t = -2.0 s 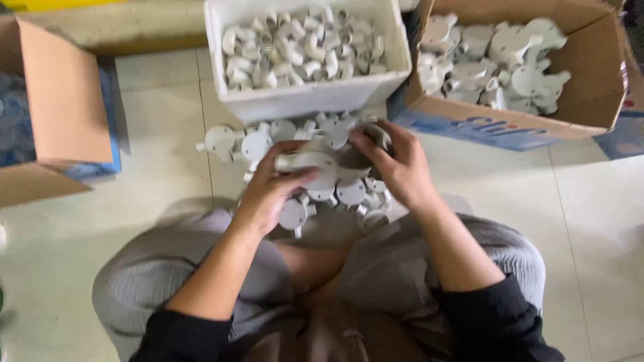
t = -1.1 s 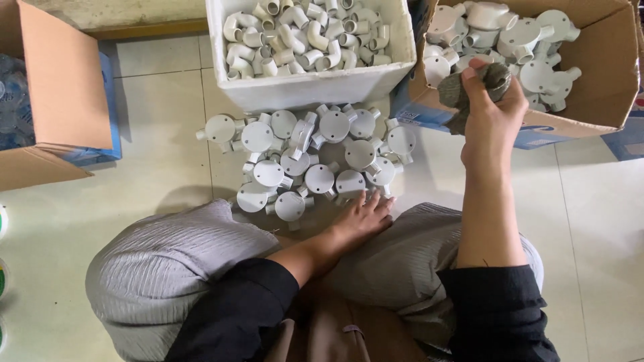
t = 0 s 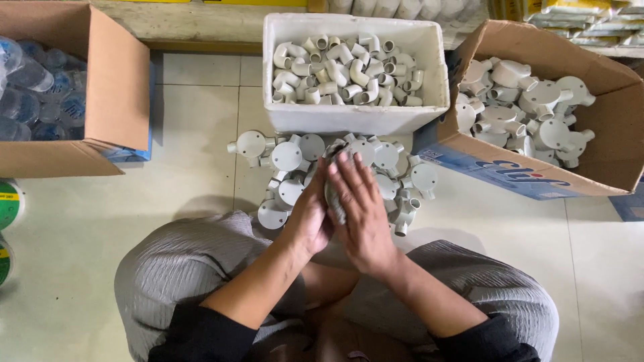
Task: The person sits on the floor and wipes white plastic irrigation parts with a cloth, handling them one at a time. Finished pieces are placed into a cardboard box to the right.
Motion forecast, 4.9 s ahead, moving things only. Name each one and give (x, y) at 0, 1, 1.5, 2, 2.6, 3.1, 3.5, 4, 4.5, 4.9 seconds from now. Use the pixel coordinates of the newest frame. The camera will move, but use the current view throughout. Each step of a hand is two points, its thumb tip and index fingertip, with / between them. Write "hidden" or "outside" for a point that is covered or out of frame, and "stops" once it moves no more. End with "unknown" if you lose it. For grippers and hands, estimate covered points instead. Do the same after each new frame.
dark grey cloth: (335, 186) (383, 178) (332, 193) (335, 194) (367, 193) (379, 197) (359, 167) (350, 175) (325, 187) (337, 188)
white round plastic fitting: (332, 176) (328, 169) (336, 166) (336, 173) (328, 170) (342, 170) (344, 183) (342, 170) (324, 157) (333, 181)
left hand: (321, 152)/(352, 158) (299, 140)/(329, 145) (326, 147)/(342, 157) (327, 147)/(350, 159) (292, 146)/(322, 140) (320, 144)/(337, 152) (333, 161)/(347, 156) (325, 153)/(351, 155) (289, 143)/(315, 131) (328, 171)/(346, 175)
right hand: (333, 206)/(331, 167) (375, 188)/(368, 157) (322, 221)/(321, 182) (334, 208)/(329, 173) (376, 164)/(360, 173) (362, 192)/(356, 173) (361, 171)/(361, 135) (343, 194)/(348, 153) (322, 224)/(314, 203) (328, 209)/(329, 166)

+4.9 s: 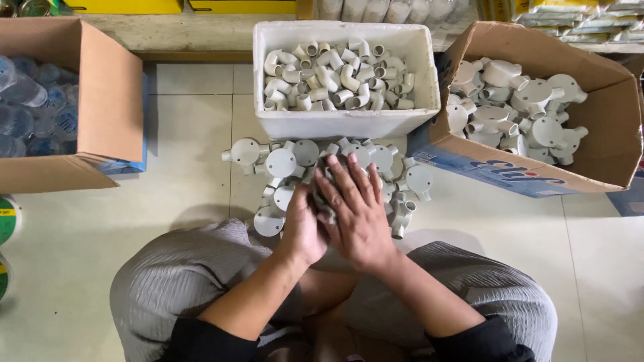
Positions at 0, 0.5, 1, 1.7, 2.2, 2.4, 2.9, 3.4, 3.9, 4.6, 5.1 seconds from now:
dark grey cloth: (324, 193) (335, 207) (376, 174) (381, 176) (372, 194) (391, 174) (341, 177) (362, 197) (380, 178) (359, 177) (375, 216)
white round plastic fitting: (320, 186) (332, 186) (347, 187) (354, 192) (339, 173) (335, 177) (324, 175) (322, 169) (342, 187) (329, 172) (349, 185)
left hand: (317, 175)/(334, 178) (328, 177)/(348, 182) (329, 191)/(344, 181) (355, 216)/(353, 181) (339, 189)/(325, 167) (339, 192)/(321, 167) (333, 196)/(316, 170) (307, 161)/(317, 155) (360, 203)/(329, 181) (331, 170)/(321, 157) (351, 203)/(348, 170)
right hand: (316, 214)/(316, 171) (327, 212)/(324, 183) (395, 160)/(378, 148) (369, 166)/(379, 165) (372, 168)/(365, 186) (402, 165)/(382, 151) (340, 193)/(340, 161) (367, 208)/(355, 195) (350, 183)/(367, 186) (358, 193)/(351, 156) (369, 169)/(351, 171)

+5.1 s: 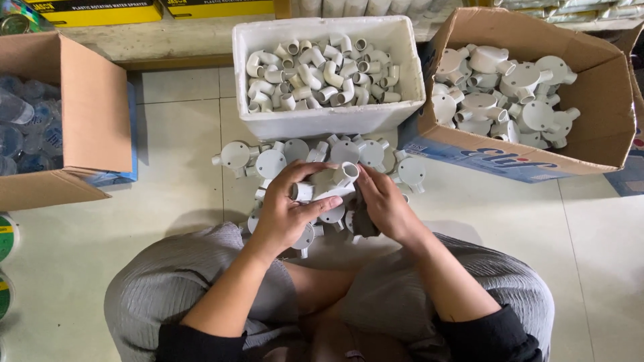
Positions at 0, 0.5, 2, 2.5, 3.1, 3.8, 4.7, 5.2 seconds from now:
dark grey cloth: (364, 213) (382, 176) (311, 185) (304, 187) (309, 182) (358, 162) (362, 177) (382, 163)
white round plastic fitting: (328, 184) (329, 164) (449, 118) stops
white round plastic fitting: (302, 235) (302, 235) (309, 190) (323, 166) (309, 179) (337, 195) (332, 172) (340, 161)
left hand: (336, 202)/(331, 169) (342, 186)/(316, 156) (299, 160)/(329, 156) (285, 143)/(317, 152) (297, 153)/(333, 149) (347, 181)/(343, 174) (339, 179)/(326, 162) (343, 188)/(331, 173)
right hand: (355, 166)/(339, 170) (345, 180)/(353, 138) (299, 213)/(294, 174) (301, 216)/(295, 186) (305, 211)/(296, 166) (356, 156)/(354, 161) (356, 155)/(362, 177) (373, 152)/(376, 154)

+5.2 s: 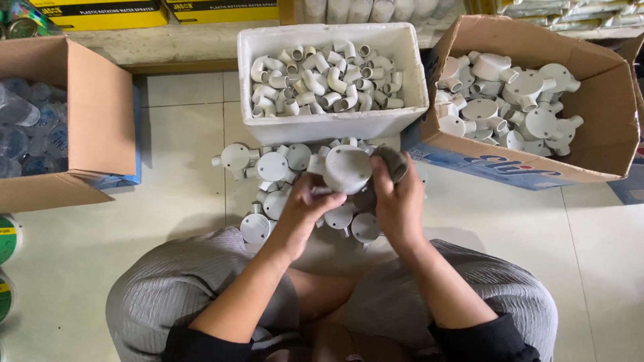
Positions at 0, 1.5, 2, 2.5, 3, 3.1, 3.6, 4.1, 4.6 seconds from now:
dark grey cloth: (386, 171) (372, 188) (363, 162) (360, 175) (361, 174) (360, 177) (318, 196) (306, 199) (354, 197)
white round plastic fitting: (345, 169) (345, 193) (331, 180) (337, 192) (336, 192) (342, 200) (316, 186) (317, 172) (312, 181)
left hand: (347, 196)/(335, 180) (350, 207)/(339, 180) (342, 185)/(319, 168) (354, 203)/(335, 181) (352, 198)/(333, 182) (353, 205)/(336, 188) (299, 155)/(332, 162) (287, 157)/(327, 163) (280, 161)/(313, 164)
right hand: (378, 160)/(380, 161) (360, 169)/(383, 204) (345, 180)/(347, 165) (340, 183)/(346, 188) (348, 174)/(354, 157) (361, 188)/(353, 164) (326, 213)/(307, 174) (321, 213)/(300, 188) (321, 199)/(330, 172)

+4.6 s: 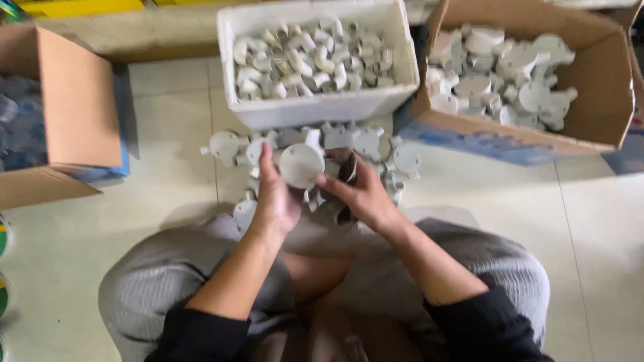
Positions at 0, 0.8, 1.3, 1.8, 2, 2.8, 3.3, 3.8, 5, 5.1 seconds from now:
dark grey cloth: (344, 179) (400, 142) (296, 182) (291, 186) (308, 180) (294, 174) (332, 166) (328, 190) (340, 158) (335, 159)
white round plastic fitting: (302, 165) (472, 65) stops
white round plastic fitting: hidden (333, 206) (310, 151) (301, 146) (274, 140) (295, 142) (307, 158) (277, 146) (321, 165) (321, 172)
left hand: (267, 145)/(302, 147) (332, 215)/(335, 192) (285, 135)/(320, 136) (268, 128)/(308, 148) (238, 121)/(281, 119) (257, 131)/(307, 147) (298, 119)/(307, 126) (250, 120)/(264, 124) (333, 161)/(327, 139) (328, 153)/(317, 138)
right hand: (310, 181)/(319, 154) (398, 130)/(391, 130) (297, 224)/(282, 174) (308, 203)/(277, 182) (319, 197)/(294, 180) (300, 214)/(282, 181) (326, 183)/(329, 135) (351, 169)/(343, 175) (340, 168)/(336, 139) (328, 167)/(328, 155)

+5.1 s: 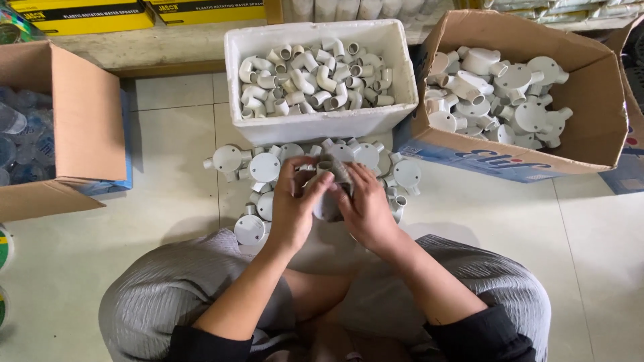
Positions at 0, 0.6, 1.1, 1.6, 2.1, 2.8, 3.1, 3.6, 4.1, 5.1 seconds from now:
dark grey cloth: (337, 176) (350, 192) (381, 171) (351, 178) (333, 174) (369, 205) (374, 195) (457, 146) (378, 159) (328, 217)
white round plastic fitting: (324, 189) (325, 187) (320, 166) (318, 167) (307, 165) (337, 203) (329, 188) (444, 107) (516, 113) (516, 113)
left hand: (330, 171)/(320, 155) (337, 188)/(326, 168) (327, 171)/(307, 151) (315, 176)/(308, 157) (314, 176)/(302, 153) (341, 193)/(336, 188) (331, 179)/(327, 178) (321, 166)/(325, 167) (350, 186)/(341, 165) (314, 209)/(326, 206)
right hand: (330, 184)/(330, 171) (344, 165)/(345, 190) (365, 154)/(368, 167) (350, 169)/(352, 191) (334, 192)/(332, 163) (349, 174)/(362, 191) (354, 155)/(360, 175) (471, 103)/(497, 128) (387, 153)/(387, 132) (343, 224)/(321, 201)

